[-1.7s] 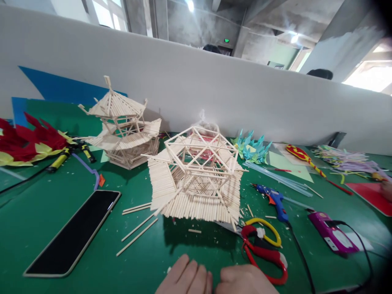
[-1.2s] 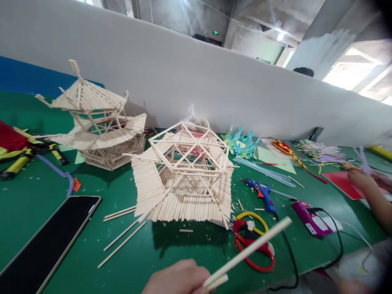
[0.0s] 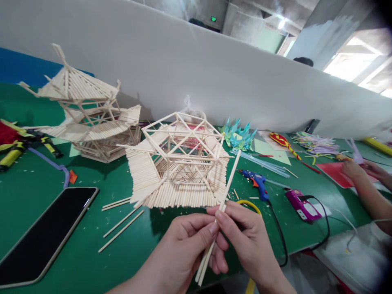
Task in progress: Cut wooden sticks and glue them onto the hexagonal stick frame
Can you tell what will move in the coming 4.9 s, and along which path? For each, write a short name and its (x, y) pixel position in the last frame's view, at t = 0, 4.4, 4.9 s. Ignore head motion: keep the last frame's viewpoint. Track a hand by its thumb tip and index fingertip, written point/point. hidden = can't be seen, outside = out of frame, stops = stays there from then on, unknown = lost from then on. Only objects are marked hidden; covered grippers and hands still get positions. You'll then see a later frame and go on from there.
red and yellow scissors: (248, 209) (235, 242) (229, 247)
right hand: (217, 214)/(209, 234) (251, 236)/(242, 227) unknown

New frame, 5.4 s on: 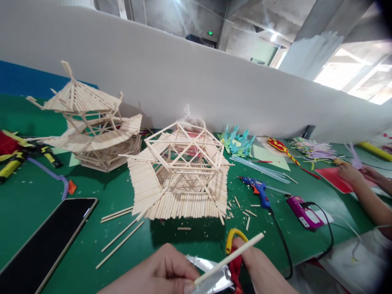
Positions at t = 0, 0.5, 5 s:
red and yellow scissors: (228, 265) (226, 269) (247, 217)
right hand: (232, 286)/(225, 262) (220, 252)/(221, 258) unknown

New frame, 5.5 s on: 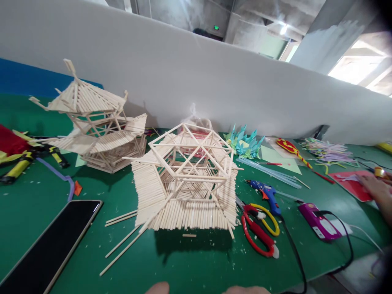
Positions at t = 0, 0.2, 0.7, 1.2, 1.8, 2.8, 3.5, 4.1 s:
bunch of wooden sticks: hidden hidden outside (197, 278) (174, 243) (151, 239) (147, 237) (149, 243)
short wooden stick: hidden hidden hidden hidden hidden (193, 279) (168, 273) hidden

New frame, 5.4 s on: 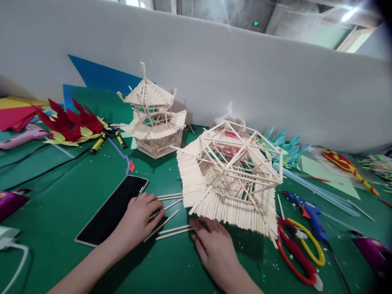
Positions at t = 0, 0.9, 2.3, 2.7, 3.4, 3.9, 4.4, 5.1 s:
bunch of wooden sticks: (175, 232) (180, 224) (144, 190) (167, 205) (168, 206) (162, 199) stops
thin wooden stick: (167, 208) (174, 204) hidden hidden hidden hidden hidden hidden
thin wooden stick: (162, 225) (174, 220) hidden hidden hidden hidden hidden hidden
left hand: (164, 210)/(162, 213) (168, 227)/(171, 229) (151, 192)/(154, 194) (176, 205)/(180, 204) (180, 206)/(184, 201) (176, 200)/(180, 198) stops
right hand: (199, 237)/(192, 227) (192, 235)/(184, 229) (172, 228)/(164, 225) (180, 219)/(178, 200) (175, 203)/(166, 196) (185, 212)/(180, 198) (188, 213)/(185, 201) (186, 214)/(182, 201)

